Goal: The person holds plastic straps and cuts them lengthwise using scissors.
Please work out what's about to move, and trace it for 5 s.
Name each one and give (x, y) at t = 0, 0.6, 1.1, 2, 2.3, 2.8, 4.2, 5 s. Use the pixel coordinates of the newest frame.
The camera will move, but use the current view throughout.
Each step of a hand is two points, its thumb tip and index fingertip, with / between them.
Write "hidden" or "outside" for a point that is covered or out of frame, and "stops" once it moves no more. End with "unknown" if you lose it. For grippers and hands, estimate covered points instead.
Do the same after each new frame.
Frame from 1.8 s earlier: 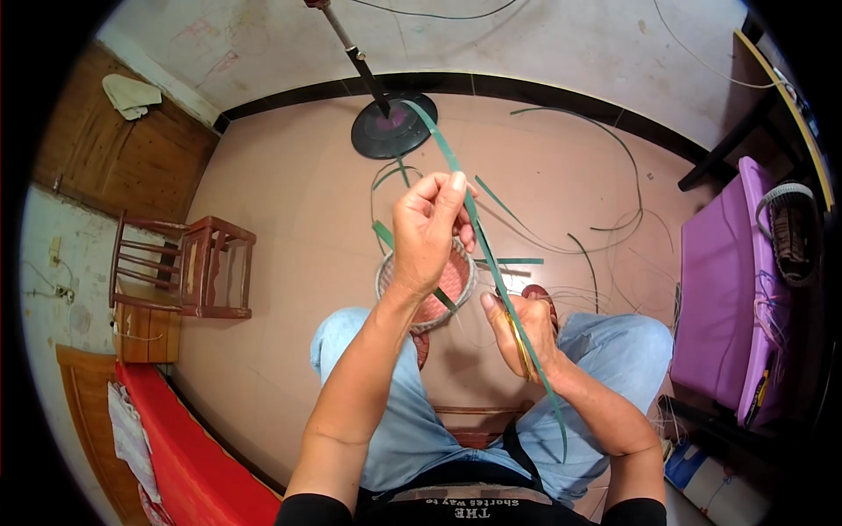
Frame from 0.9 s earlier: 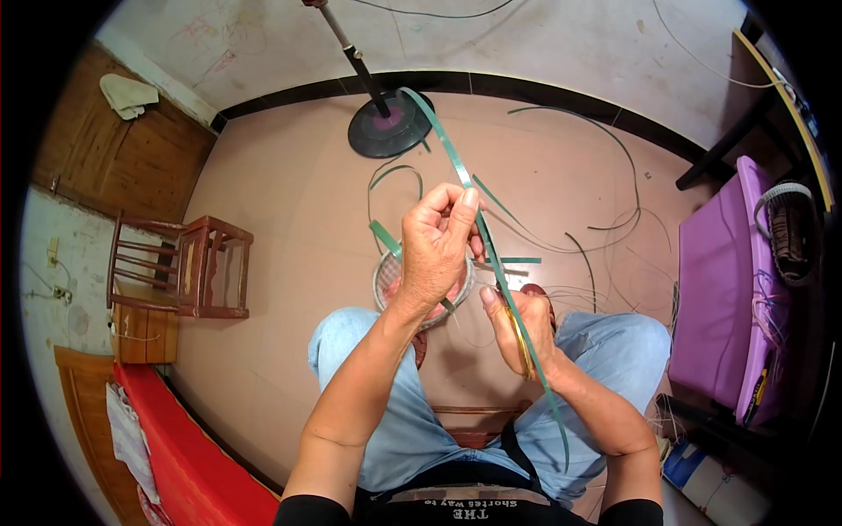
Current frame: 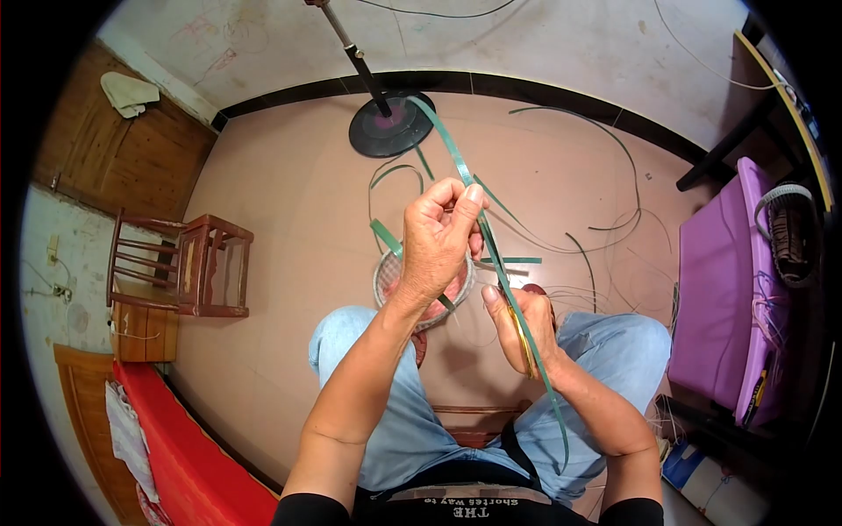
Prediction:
left hand: (480, 187)/(484, 210) (462, 175)/(475, 195) (479, 189)/(486, 209) (478, 188)/(485, 208) (480, 188)/(487, 207) (478, 187)/(486, 209) (469, 181)/(479, 199) (481, 192)/(491, 211)

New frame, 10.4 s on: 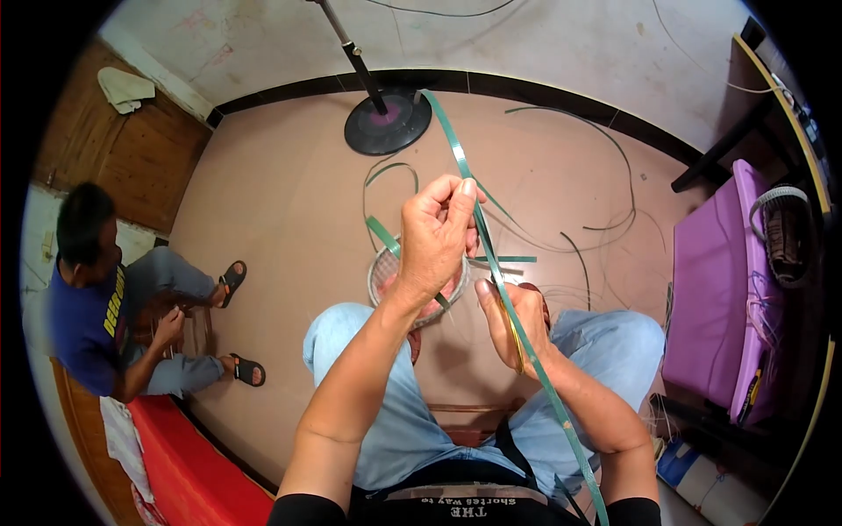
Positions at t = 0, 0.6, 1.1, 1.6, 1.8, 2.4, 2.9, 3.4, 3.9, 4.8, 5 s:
left hand: (473, 182)/(483, 204) (455, 167)/(467, 187) (473, 182)/(480, 204) (453, 169)/(465, 191) (466, 179)/(474, 200) (469, 181)/(477, 202) (467, 180)/(476, 203) (466, 178)/(474, 201) (460, 176)/(470, 196) (461, 180)/(471, 199) (451, 168)/(462, 188)

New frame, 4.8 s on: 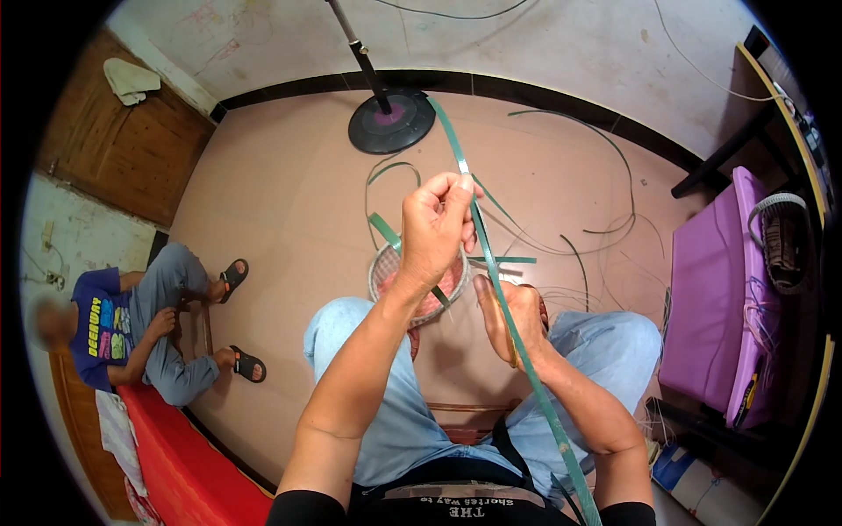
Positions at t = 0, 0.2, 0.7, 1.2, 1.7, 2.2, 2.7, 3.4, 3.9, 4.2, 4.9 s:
long green plastic strap: (491, 266) (486, 265) (491, 266) (484, 269) (492, 270) (490, 272) (498, 278) (494, 281) (501, 286) (506, 289) (512, 295)
left hand: (468, 177)/(477, 196) (459, 166)/(468, 185) (476, 180)/(484, 196) (460, 160)/(469, 178) (476, 175)/(483, 193) (463, 164)/(473, 182) (479, 177)/(486, 195) (462, 164)/(470, 181) (476, 176)/(483, 193) stops

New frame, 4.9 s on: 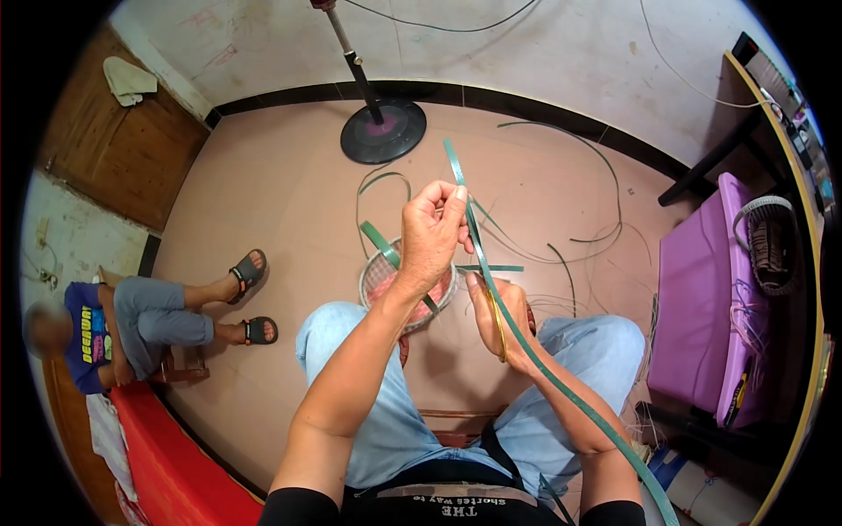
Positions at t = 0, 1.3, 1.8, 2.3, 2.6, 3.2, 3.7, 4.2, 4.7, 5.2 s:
long green plastic strap: (497, 297) (516, 306) (518, 309) (517, 306) (514, 306) (520, 316) (522, 316) (526, 317) (530, 315) (584, 326)
gold-handled scissors: (488, 287) (489, 285) (489, 285) (486, 286) (485, 286) (487, 287) (485, 284) (486, 279) (489, 272) (487, 265)
left hand: (464, 188)/(470, 203) (461, 183)/(469, 198) (467, 188)/(474, 202) (464, 188)/(468, 203) (460, 181)/(464, 191) (467, 190)/(471, 193) (464, 187)/(467, 199) (472, 193)/(477, 207) (473, 199)/(475, 217) (475, 203)/(477, 218)
right hand: (471, 276)/(480, 306) (472, 279)/(483, 302) (475, 275)/(483, 300) (472, 280)/(479, 299) (470, 280)/(479, 304) (470, 273)/(478, 305) (472, 277)/(480, 300) (476, 269)/(479, 291) (479, 265)/(480, 283) (479, 264)/(481, 278)

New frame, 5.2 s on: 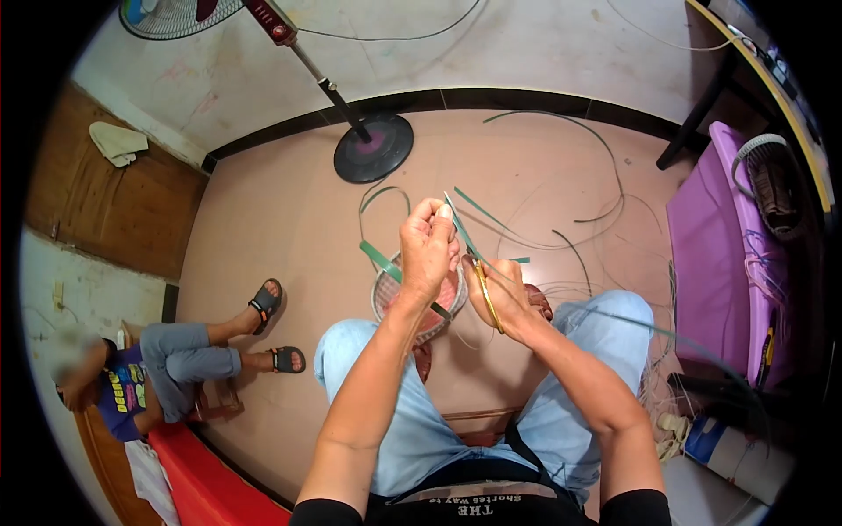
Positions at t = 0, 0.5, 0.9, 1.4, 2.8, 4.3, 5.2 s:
long green plastic strap: (579, 308) (611, 326) (626, 253) (414, 239) (311, 423) (410, 395) (447, 389)
gold-handled scissors: (475, 263) (482, 262) (502, 258) (738, 460) (659, 427) (561, 442) (574, 449)
left hand: (447, 205)/(452, 219) (458, 216)/(460, 230) (424, 212)/(436, 225) (215, 177)/(232, 190) (94, 307)/(112, 291) (278, 301)/(300, 294) (477, 417)/(491, 415)
right hand: (466, 264)/(472, 276) (474, 264)/(481, 278) (488, 263)/(494, 288) unknown

